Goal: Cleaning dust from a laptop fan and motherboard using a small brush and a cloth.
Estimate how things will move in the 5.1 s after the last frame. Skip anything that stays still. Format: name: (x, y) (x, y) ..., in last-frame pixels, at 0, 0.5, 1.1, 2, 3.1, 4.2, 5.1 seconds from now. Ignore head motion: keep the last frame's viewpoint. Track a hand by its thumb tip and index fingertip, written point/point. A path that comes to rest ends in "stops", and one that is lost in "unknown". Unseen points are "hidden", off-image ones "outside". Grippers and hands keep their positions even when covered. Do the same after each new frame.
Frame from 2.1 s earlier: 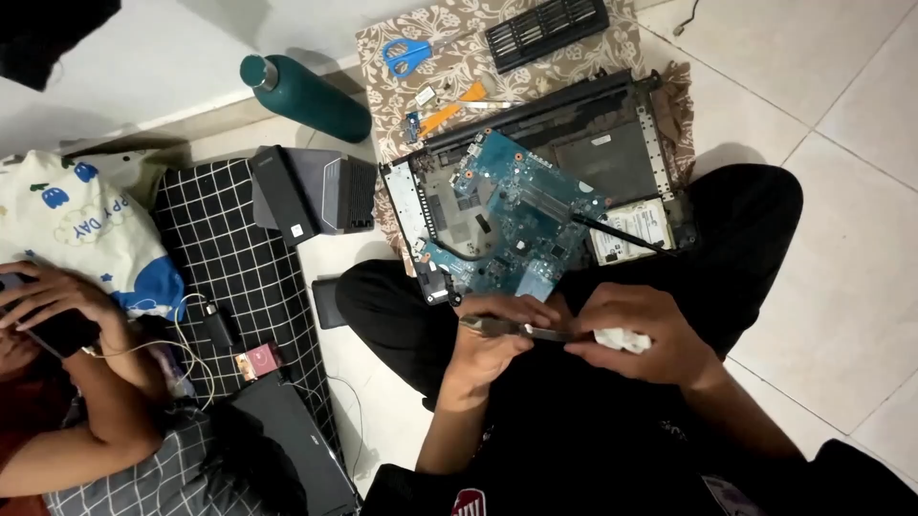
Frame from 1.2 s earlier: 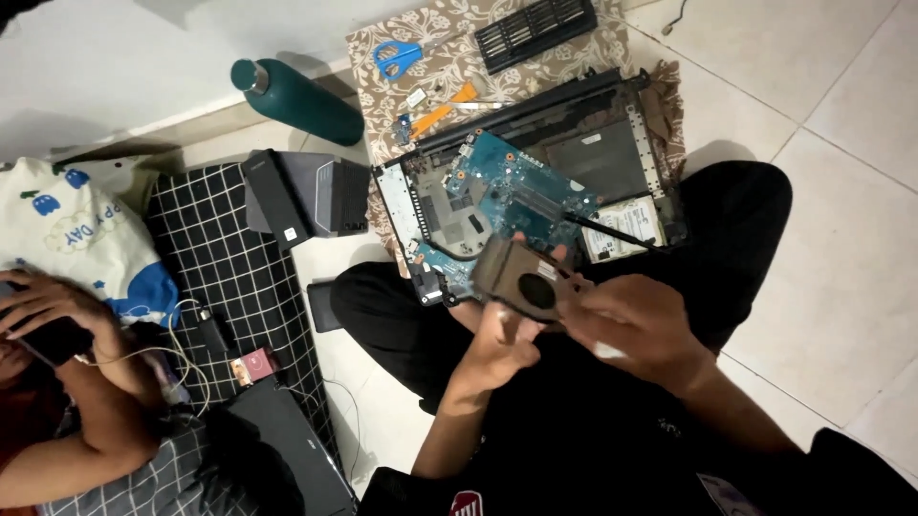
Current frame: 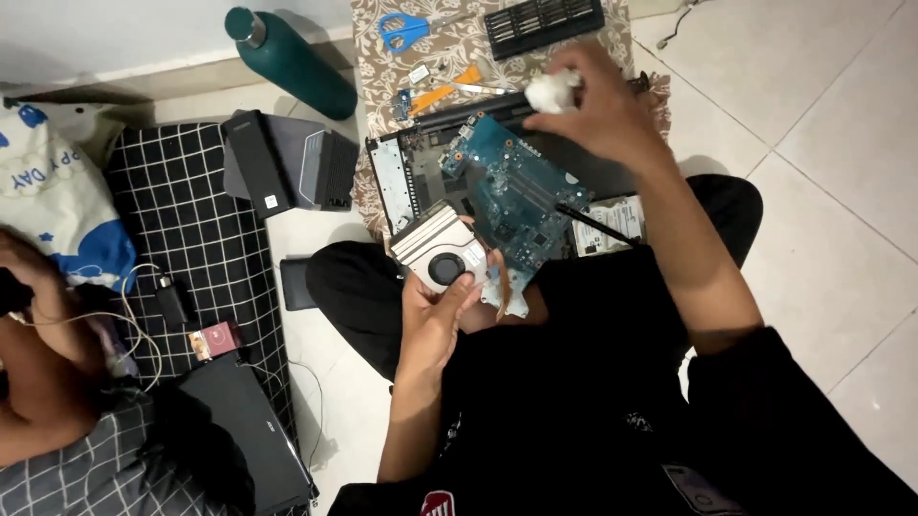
silver laptop fan with copper heat pipe: (443, 255) (444, 259) (490, 239) (493, 239) (545, 262) (554, 276) (561, 285)
crumpled white tissue: (551, 92) (538, 59) stops
thin black screwdriver-like tool: (597, 225) (597, 225) (608, 221) (710, 161) (626, 279) (639, 313) (638, 322)
left hand: (469, 281)/(458, 251) (460, 290)/(442, 253) (499, 266)/(481, 232) (497, 267)/(481, 223) (531, 298)/(523, 238) (528, 291)/(537, 256) (513, 291)/(536, 274)
right hand: (535, 125)/(555, 77) (587, 121)/(596, 111) (617, 235)/(624, 224) (707, 150)/(698, 159) (615, 274)/(610, 278) (621, 316)/(614, 296) (631, 326)/(621, 307)

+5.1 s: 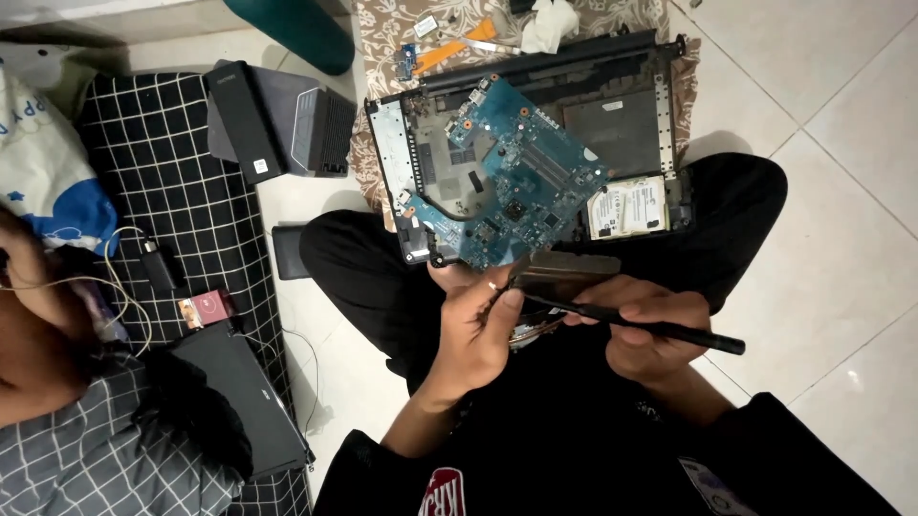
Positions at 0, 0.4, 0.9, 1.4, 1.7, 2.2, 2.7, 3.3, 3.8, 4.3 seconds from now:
silver laptop fan with copper heat pipe: (562, 284) (560, 279) (559, 279) (556, 278) (554, 277) (523, 259) (512, 257) (513, 256) (494, 248) (487, 243)
thin black screwdriver-like tool: (640, 322) (644, 314) (633, 323) (631, 321) (624, 330) (593, 317) (578, 319) (576, 328) (564, 287) (553, 296)
left hand: (511, 289)/(536, 271) (517, 293)/(536, 268) (515, 293)/(538, 272) (515, 295)/(534, 268) (515, 294)/(529, 266) (496, 275)/(505, 237) (491, 272)/(498, 234) (490, 272)/(501, 237) (477, 267)/(481, 227) (480, 263)/(477, 226)
right hand: (635, 333)/(626, 312) (633, 325)/(626, 303) (616, 330)/(615, 314) (613, 327)/(614, 317) (599, 329)/(603, 321) (562, 318)/(562, 308) (557, 321)/(546, 320) (568, 339)/(545, 327) (564, 300)/(564, 283) (553, 301)/(554, 286)

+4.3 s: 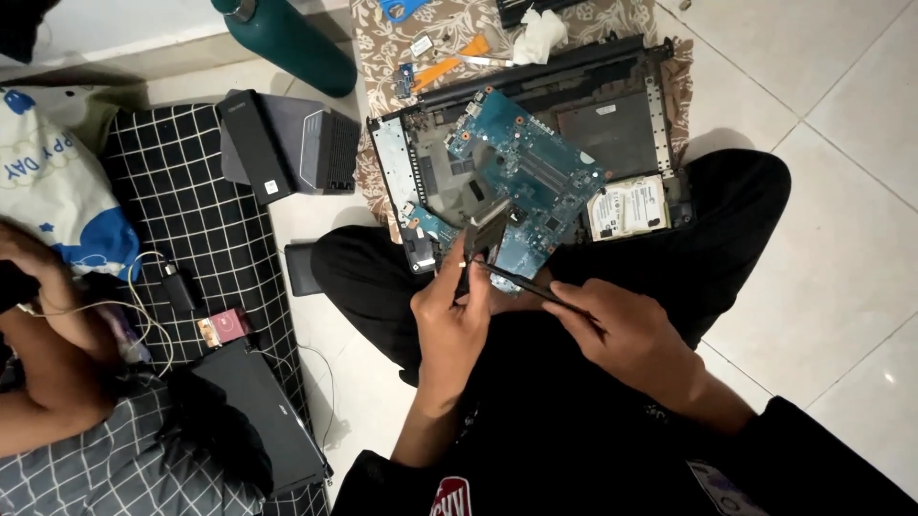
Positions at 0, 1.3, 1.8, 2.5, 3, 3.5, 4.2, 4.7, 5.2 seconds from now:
right hand: (549, 302)/(549, 286) (564, 301)/(572, 297) (556, 300)/(568, 292) (567, 297)/(567, 305) (548, 308)/(558, 277) (554, 307)/(565, 277) (560, 290)/(552, 276) (559, 298)/(566, 289) (554, 295)/(566, 283)

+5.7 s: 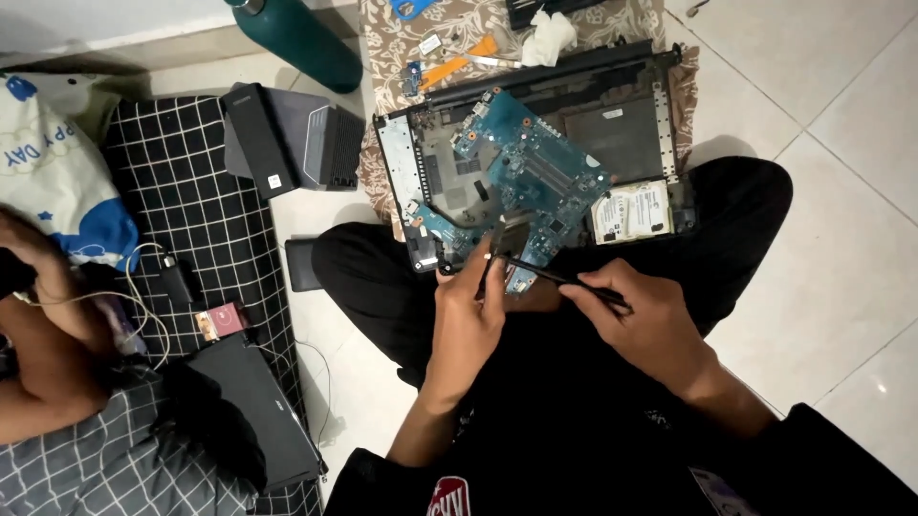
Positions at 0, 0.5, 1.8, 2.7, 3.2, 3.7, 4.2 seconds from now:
silver laptop fan with copper heat pipe: (503, 248) (503, 247) (514, 250) (499, 269) (479, 267) (484, 275) (475, 272)
thin black screwdriver-like tool: (565, 284) (565, 282) (576, 288) (560, 306) (557, 289) (560, 289) (548, 290)
left hand: (501, 263)/(496, 227) (498, 264)/(495, 224) (511, 268)/(510, 229) (509, 281)/(498, 310) (487, 274)/(481, 290) (490, 282)/(481, 266) (479, 285)/(470, 261)
right hand: (568, 290)/(583, 287) (564, 291)/(576, 291) (567, 292)/(577, 290) (579, 315)/(550, 295) (562, 310)/(558, 278) (563, 291)/(570, 303) (562, 299)/(542, 276)

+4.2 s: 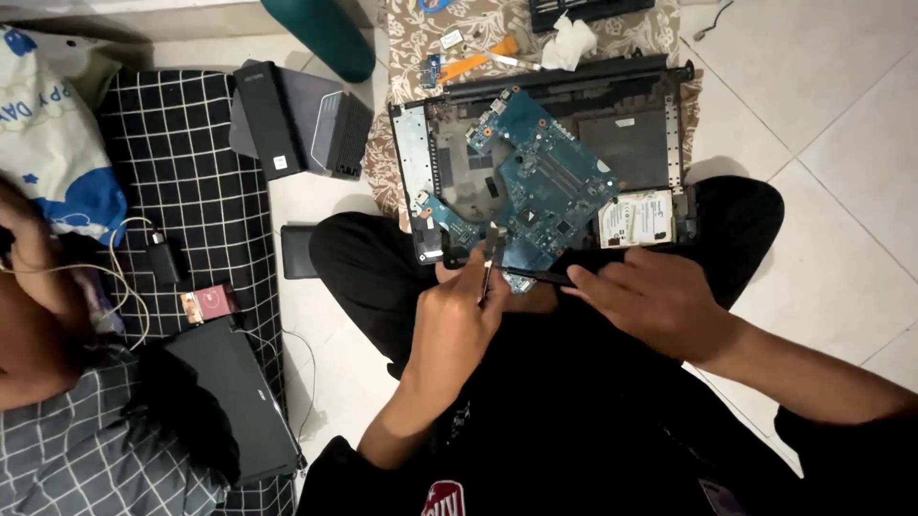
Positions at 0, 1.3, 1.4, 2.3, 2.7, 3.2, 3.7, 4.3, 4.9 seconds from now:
silver laptop fan with copper heat pipe: (492, 259) (503, 270) (519, 273) (576, 308) (532, 293) (503, 270) (495, 266) (484, 255) (481, 265)
thin black screwdriver-like tool: (565, 281) (571, 290) (585, 290) (650, 283) (654, 254) (783, 167) (730, 139) (722, 135) (716, 134)
left hand: (496, 272)/(488, 248) (507, 282)/(497, 257) (515, 284)/(515, 280) (541, 288)/(530, 335) (507, 247)/(517, 273) (505, 289)/(528, 245) (503, 318)/(490, 199) (463, 293)/(480, 207) (470, 274)/(473, 221)
right hand: (578, 291)/(561, 267) (571, 294)/(583, 291) (586, 293)/(596, 300) (627, 301)/(627, 290) (667, 263)/(659, 242) (787, 168)/(780, 158) (768, 130)/(741, 134) (757, 122)/(731, 136) (751, 120)/(729, 130)

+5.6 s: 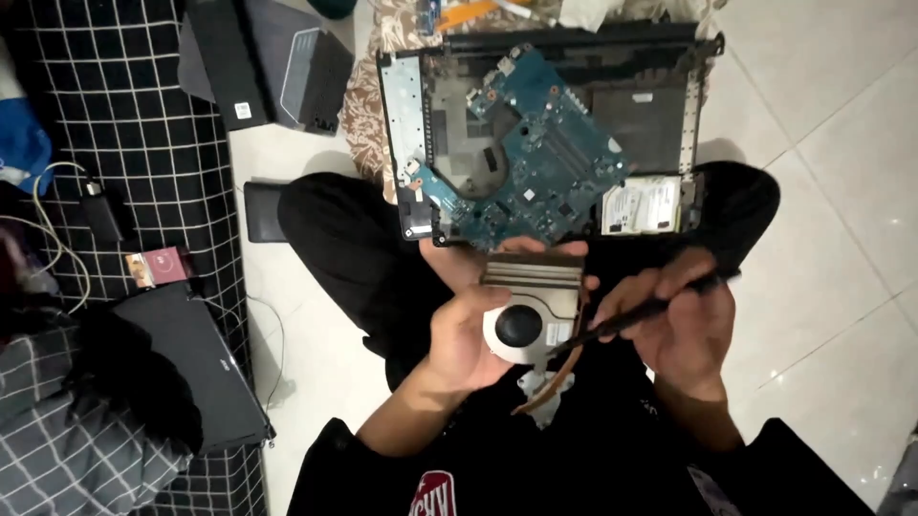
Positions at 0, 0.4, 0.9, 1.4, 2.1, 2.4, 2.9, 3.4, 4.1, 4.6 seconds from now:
silver laptop fan with copper heat pipe: (529, 311) (553, 338) (523, 246) (559, 266) (527, 287) (517, 291) (505, 298) stops
thin black screwdriver-like tool: (645, 311) (666, 341) (646, 294) (680, 268) (717, 306) (707, 305) (720, 344) (715, 355) stops
left hand: (503, 304)/(538, 244) (548, 328)/(583, 283) (516, 260)/(543, 227) (537, 296)/(539, 230) (570, 308)/(566, 274) (555, 311)/(560, 282) (532, 331)/(481, 257) (545, 329)/(538, 284) stops
right hand: (695, 289)/(667, 295) (698, 330)/(681, 322) (695, 275)/(675, 278) (735, 254)/(715, 258) (773, 305)/(751, 292) (758, 306)/(742, 293) (769, 363)/(758, 336) (757, 386)/(748, 352) (740, 385)/(736, 355) (734, 384)/(732, 357)

